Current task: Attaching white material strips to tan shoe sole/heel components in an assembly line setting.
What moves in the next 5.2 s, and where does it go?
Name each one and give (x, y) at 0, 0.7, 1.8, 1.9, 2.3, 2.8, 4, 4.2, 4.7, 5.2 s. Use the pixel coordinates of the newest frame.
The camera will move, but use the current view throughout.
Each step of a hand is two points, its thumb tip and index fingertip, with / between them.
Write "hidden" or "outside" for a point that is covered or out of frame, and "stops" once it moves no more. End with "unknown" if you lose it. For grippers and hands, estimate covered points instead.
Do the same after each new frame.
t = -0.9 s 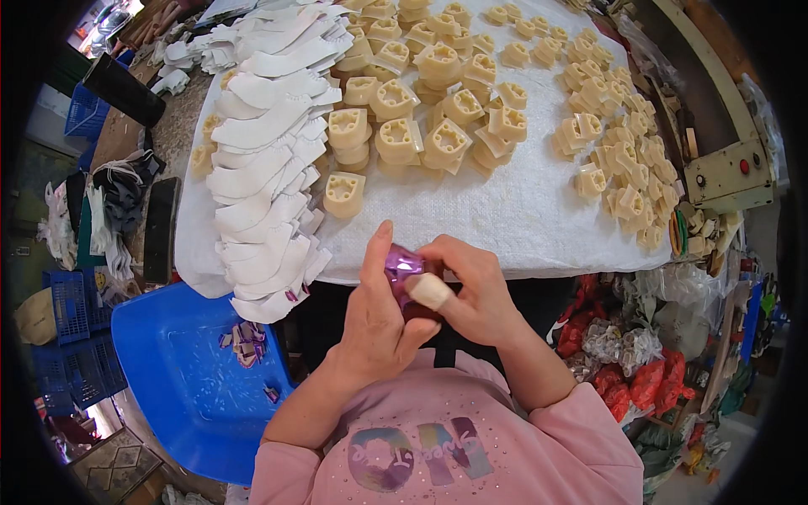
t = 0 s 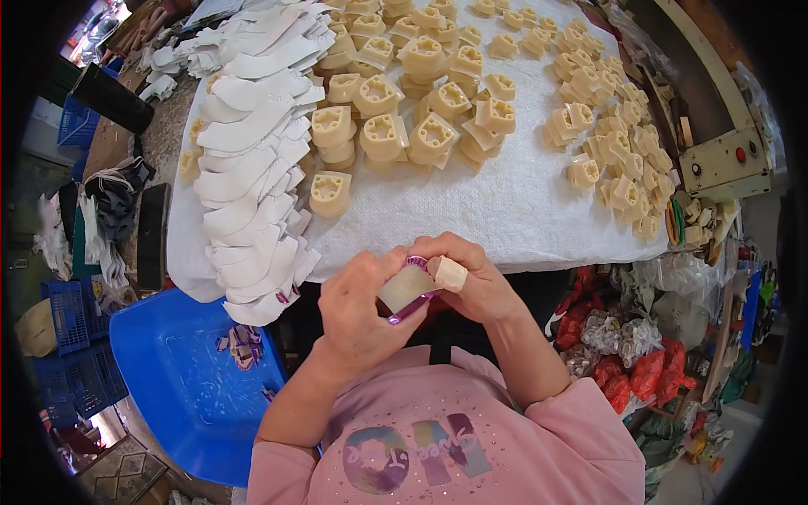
heel block wrapped in shiny purple material: (408, 289) (398, 277) (396, 299) (397, 300) (243, 347) hidden hidden hidden hidden hidden
left hand: (418, 293)/(404, 251) (407, 273)/(391, 235) (390, 307)/(389, 300) (394, 309)/(400, 304) (240, 338)/(235, 333) (265, 323)/(276, 323) (245, 331)/(253, 325) (246, 327)/(255, 322) (292, 328)/(293, 303) (301, 307)/(296, 295)
right hand: (426, 268)/(402, 262) (411, 260)/(402, 236) (398, 275)/(376, 285) (399, 273)/(381, 286) (326, 291)/(312, 268) (315, 299)/(290, 294) (301, 302)/(295, 302) (301, 299)/(296, 301) (300, 283)/(274, 282) (282, 306)/(268, 309)

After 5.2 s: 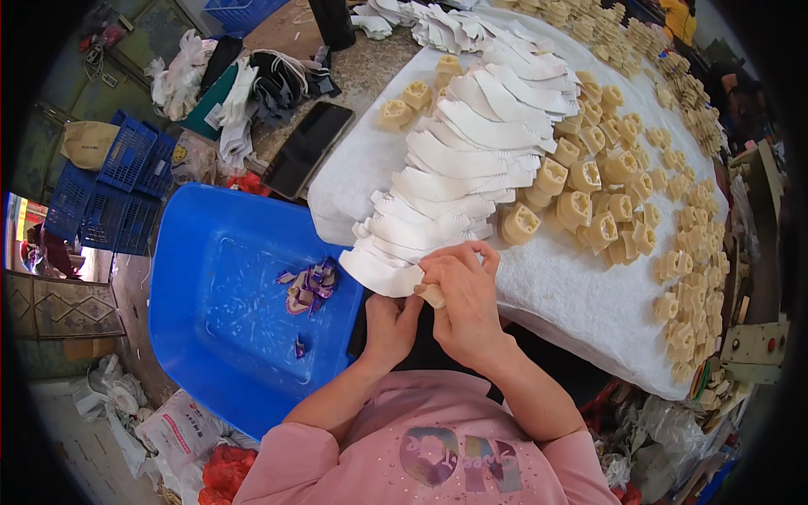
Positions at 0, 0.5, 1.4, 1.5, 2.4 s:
curved white material strip: (380, 274) (537, 257) (476, 254) (480, 257) (539, 250)
left hand: (414, 295)/(414, 282) (418, 300)/(417, 287) (446, 250)/(477, 245) (450, 255)/(478, 254) (528, 252)/(542, 234)
right hand: (433, 289)/(425, 285) (585, 286)/(588, 279) (496, 236)/(510, 209) (498, 233)/(509, 212) (546, 270)/(556, 254)

